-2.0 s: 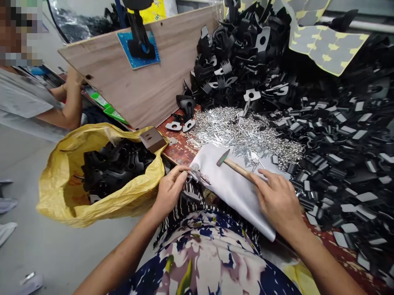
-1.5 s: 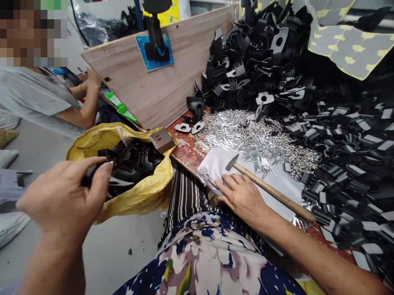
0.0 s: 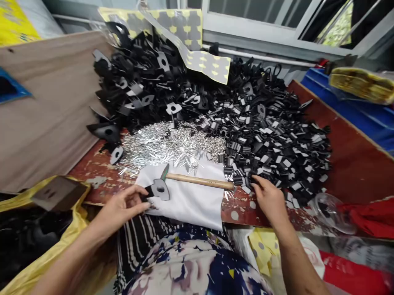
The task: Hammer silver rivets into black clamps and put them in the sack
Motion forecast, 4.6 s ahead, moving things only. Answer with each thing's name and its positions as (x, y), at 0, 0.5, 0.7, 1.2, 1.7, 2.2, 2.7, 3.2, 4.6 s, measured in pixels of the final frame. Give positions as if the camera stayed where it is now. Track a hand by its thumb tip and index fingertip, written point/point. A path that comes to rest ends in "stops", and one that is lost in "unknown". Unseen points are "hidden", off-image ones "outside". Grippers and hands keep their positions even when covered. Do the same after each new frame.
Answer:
black clamp plate with hole: (158, 190) (145, 191) (156, 200) (177, 191) (157, 186) (153, 193) (157, 193) (158, 192) (173, 203)
small black clamp jaw: (253, 179) (209, 168) (206, 166) (177, 194) (154, 196) (150, 202) (154, 202) (156, 202) (170, 217)
left hand: (152, 200)/(148, 198) (140, 202)/(144, 205) (149, 210)/(152, 209) (177, 193)/(181, 195) (156, 196)/(158, 201) (150, 200)/(152, 206) (155, 201)/(156, 206) (157, 202)/(158, 206) (176, 218)/(168, 230)
right hand: (256, 184)/(253, 177) (214, 168)/(212, 172) (210, 169)/(203, 167) (185, 186)/(173, 185) (183, 160)/(172, 159) (195, 148)/(193, 150) (202, 151)/(200, 152) (190, 146)/(188, 145) (185, 200)/(185, 202)

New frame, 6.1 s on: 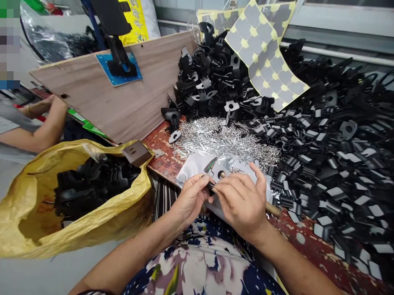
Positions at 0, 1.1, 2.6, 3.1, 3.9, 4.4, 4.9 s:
black clamp plate with hole: (217, 176) (193, 194) hidden hidden hidden hidden hidden
black clamp plate with hole: (175, 137) (175, 137) (175, 137) (175, 136) (208, 176) (206, 185) (233, 190)
small black clamp jaw: hidden hidden hidden hidden (286, 200) (258, 178) (256, 179)
left hand: (211, 177)/(213, 183) (194, 184)/(200, 193) (56, 162)/(48, 149) (172, 131)/(170, 132) (209, 193)/(200, 195) (204, 191)/(201, 191) (234, 199)/(229, 202)
right hand: (219, 187)/(215, 190) (252, 206)/(243, 189) (229, 187)/(223, 176) (225, 190)/(225, 178) (290, 207)/(286, 202) (271, 183)/(266, 180) (259, 181)/(253, 175)

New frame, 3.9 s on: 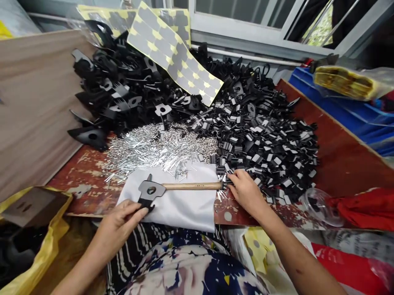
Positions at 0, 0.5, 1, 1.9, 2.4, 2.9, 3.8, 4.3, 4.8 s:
black clamp plate with hole: (150, 192) (145, 204) (169, 197) (157, 192) (159, 195) (165, 196) (143, 195) (137, 194) (123, 224)
small black clamp jaw: (228, 179) (201, 171) (193, 175) (154, 203) (157, 206) (154, 206) (138, 208) (136, 206) (122, 227)
silver rivet: hidden hidden hidden hidden hidden (190, 170) (139, 202) hidden hidden
left hand: (150, 211)/(146, 216) (139, 213)/(142, 213) (169, 207)/(169, 212) (156, 204)/(159, 205) (161, 205)/(161, 208) (169, 206)/(161, 217) (139, 191)/(146, 197) (139, 192)/(140, 201) (130, 228)/(125, 217)
right hand: (232, 184)/(229, 181) (212, 171)/(207, 170) (196, 176)/(189, 173) (187, 167)/(177, 168) (183, 165)/(183, 168) (192, 174)/(187, 175) (150, 200)/(140, 204) (132, 209)/(138, 214) (139, 224)/(132, 225)

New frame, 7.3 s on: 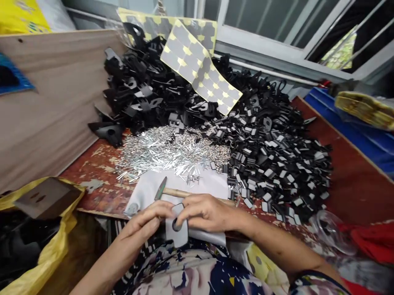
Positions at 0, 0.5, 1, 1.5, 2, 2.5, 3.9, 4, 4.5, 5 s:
black clamp plate with hole: (176, 225) (180, 215) (176, 213) (195, 203) (187, 204) (172, 196) (172, 202) (171, 202) (163, 201) (156, 203)
small black clamp jaw: hidden (245, 174) (213, 187) (196, 208) (188, 209) (170, 203) (166, 210) (166, 209) (159, 208) (158, 210)
silver rivet: hidden hidden hidden hidden hidden hidden hidden (196, 175) (200, 177) (163, 203)
left hand: (158, 213)/(166, 212) (160, 218)/(163, 210) (165, 220)/(168, 219) (196, 208)/(198, 208) (190, 208)/(193, 210) (172, 207)/(173, 207) (176, 208)/(172, 216) (174, 208)/(170, 217) (156, 193)/(165, 197) (161, 194)/(168, 198)
right hand: (186, 217)/(177, 220) (252, 175)/(244, 171) (218, 186)/(208, 183) (203, 195)/(195, 194) (194, 202)/(182, 198) (211, 165)/(207, 167) (207, 176)/(201, 178) (206, 176)/(201, 179) (206, 179)/(201, 180) (178, 202)/(162, 198)

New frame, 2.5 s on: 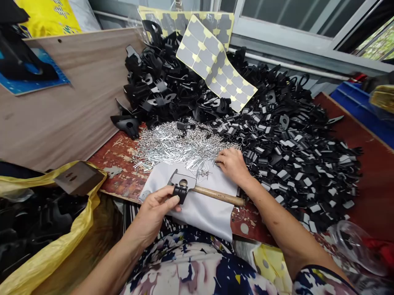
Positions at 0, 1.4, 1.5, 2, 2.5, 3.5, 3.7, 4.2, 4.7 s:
black clamp plate with hole: (182, 185) (185, 190) (185, 190) (181, 188) (175, 187) (174, 184) (174, 188) (166, 223) (162, 211)
small black clamp jaw: (180, 193) (175, 199) (175, 198) (169, 196) (169, 198) (170, 197) (169, 201) (163, 222) hidden
silver rivet: hidden hidden (204, 170) (209, 171) (173, 191) (175, 193) (174, 192) hidden hidden
left hand: (182, 197)/(182, 198) (185, 198)/(181, 205) (183, 198)/(179, 206) (167, 182)/(175, 187) (172, 183)/(178, 188) (172, 183)/(174, 194) (170, 184)/(173, 197) (161, 225)/(160, 214) (158, 204)/(163, 203)
right hand: (220, 161)/(216, 162) (215, 171)/(210, 173) (214, 171)/(210, 174) (215, 173)/(210, 174) (188, 192)/(173, 187) (176, 196)/(182, 199) (175, 198)/(184, 208) (170, 219)/(177, 231) (215, 200)/(215, 196)

